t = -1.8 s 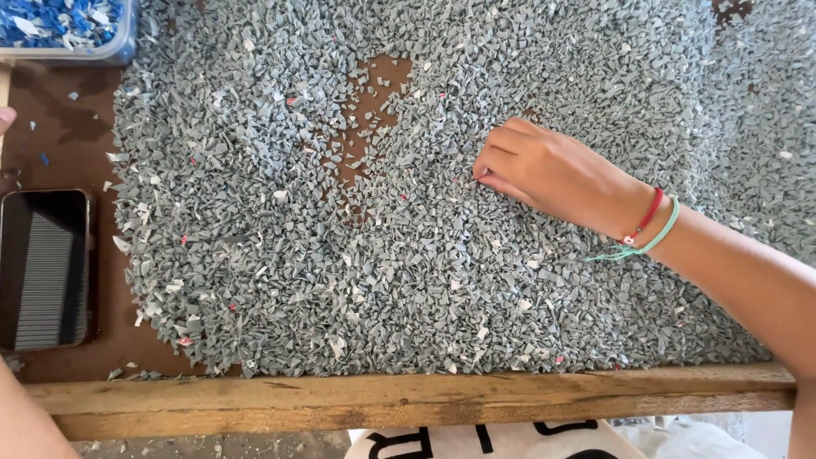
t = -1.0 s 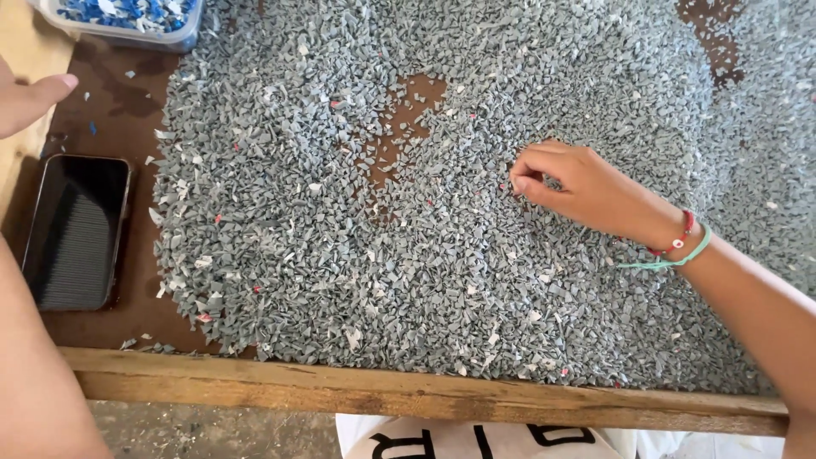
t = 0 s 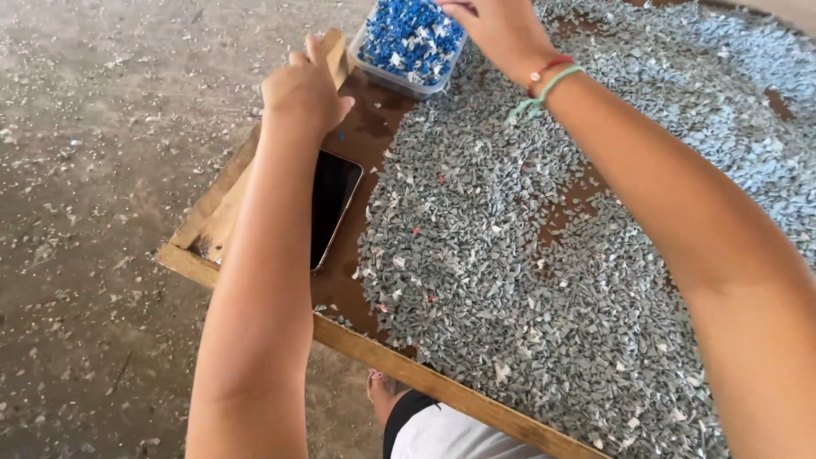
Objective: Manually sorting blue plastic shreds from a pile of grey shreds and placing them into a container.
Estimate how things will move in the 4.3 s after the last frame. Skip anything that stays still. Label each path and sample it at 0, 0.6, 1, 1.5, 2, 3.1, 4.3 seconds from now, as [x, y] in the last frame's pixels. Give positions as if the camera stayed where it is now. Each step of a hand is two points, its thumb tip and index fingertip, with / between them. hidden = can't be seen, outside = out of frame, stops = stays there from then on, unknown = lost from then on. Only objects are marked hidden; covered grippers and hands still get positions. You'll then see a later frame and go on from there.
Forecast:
left hand: [355, 97]/[310, 37] [354, 101]/[315, 46] [363, 85]/[330, 42] [645, 98]/[645, 103] [716, 71]/[713, 75] [705, 78]/[702, 81] [757, 176]/[771, 164]

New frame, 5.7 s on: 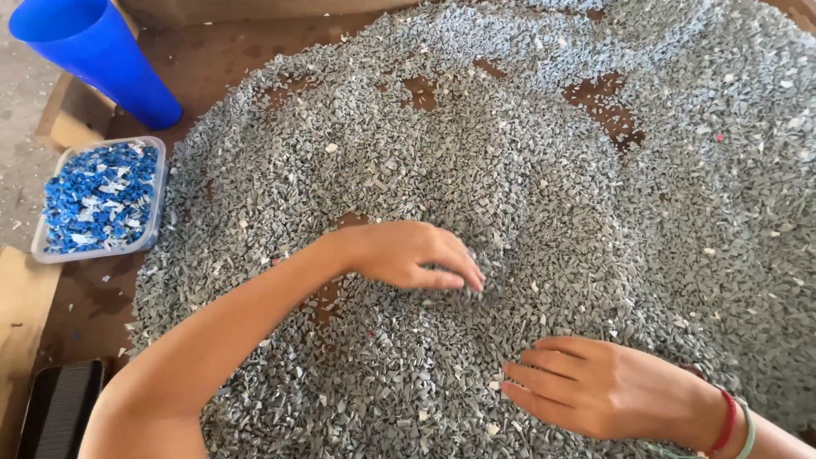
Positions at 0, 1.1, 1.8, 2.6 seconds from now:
left hand: [462, 284]/[482, 287] [526, 189]/[535, 183] [522, 182]/[525, 186] [518, 182]/[522, 185]
right hand: [533, 398]/[505, 387] [539, 395]/[521, 382] stops

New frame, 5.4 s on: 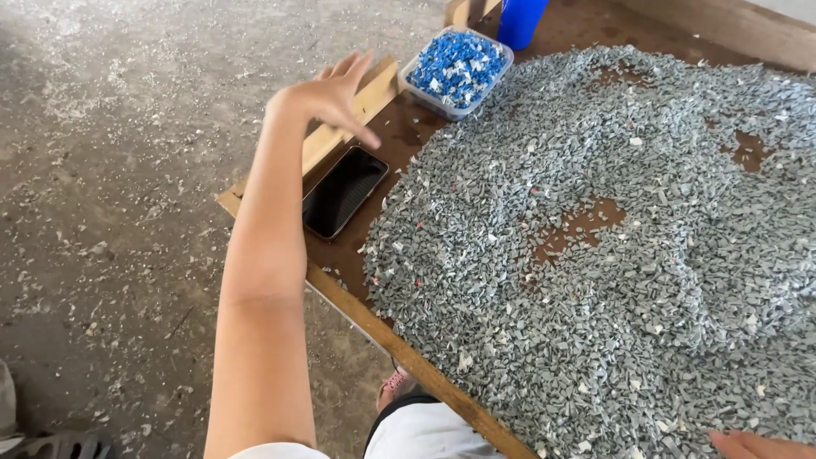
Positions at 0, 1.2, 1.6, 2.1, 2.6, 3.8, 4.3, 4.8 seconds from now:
left hand: [377, 145]/[376, 53] [374, 107]/[357, 72] [366, 73]/[335, 97] [384, 51]/[382, 65] [692, 120]/[701, 96] [683, 206]/[706, 188] [619, 395]/[651, 392] [593, 221]/[662, 212]

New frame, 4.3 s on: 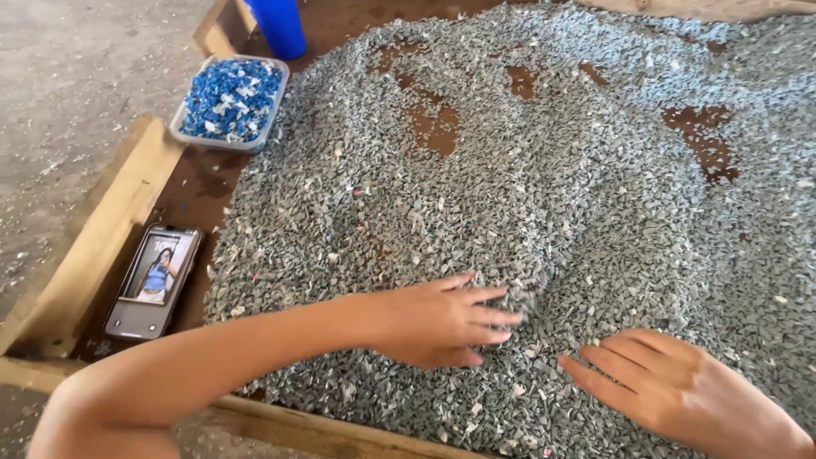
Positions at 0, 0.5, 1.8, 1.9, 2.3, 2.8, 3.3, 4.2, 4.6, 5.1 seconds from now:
small blue plastic shred: hidden hidden hidden [380, 88] [387, 101] [351, 161] [474, 294] [464, 277] [227, 81] [183, 94]
left hand: [482, 361]/[512, 338] [401, 213]/[448, 183] [368, 88]/[372, 90] [378, 85]/[377, 92] [381, 101]/[382, 99] [345, 163]/[348, 152] [467, 295]/[460, 291] [453, 276]/[438, 269] [233, 93]/[212, 90] [179, 95]/[173, 89]
right hand: [614, 381]/[564, 362] [608, 385]/[561, 362] [603, 436]/[577, 356] [603, 440]/[577, 357] [600, 440]/[573, 371] [603, 439]/[565, 362] [533, 436]/[512, 365] [554, 404]/[537, 374] [567, 399]/[548, 367] [595, 397]/[559, 358]

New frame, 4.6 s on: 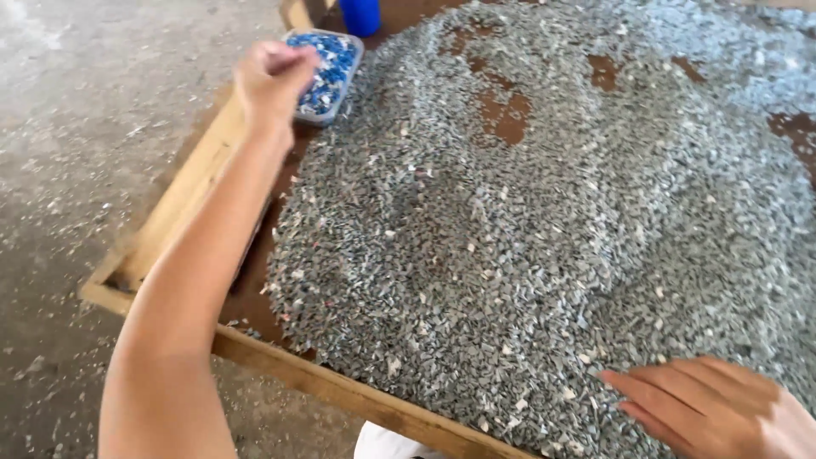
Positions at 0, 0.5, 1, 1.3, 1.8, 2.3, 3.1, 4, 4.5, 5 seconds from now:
small blue plastic shred: [315, 54] [270, 65] hidden hidden hidden hidden hidden hidden hidden hidden
left hand: [319, 66]/[301, 61] [266, 66]/[261, 60] [198, 83]/[213, 82] [244, 159]/[248, 152] [247, 173]/[236, 146] [250, 169]/[237, 151] [236, 93]/[252, 111] [198, 61]/[218, 55] [516, 86]/[532, 103] [657, 142]/[671, 124]
right hand: [625, 412]/[608, 376] [651, 416]/[615, 369] [650, 423]/[619, 376] [651, 418]/[623, 375] [662, 426]/[633, 384] [666, 429]/[637, 385] [667, 401]/[636, 358] [632, 426]/[614, 398] [644, 401]/[628, 391] [629, 426]/[596, 400]

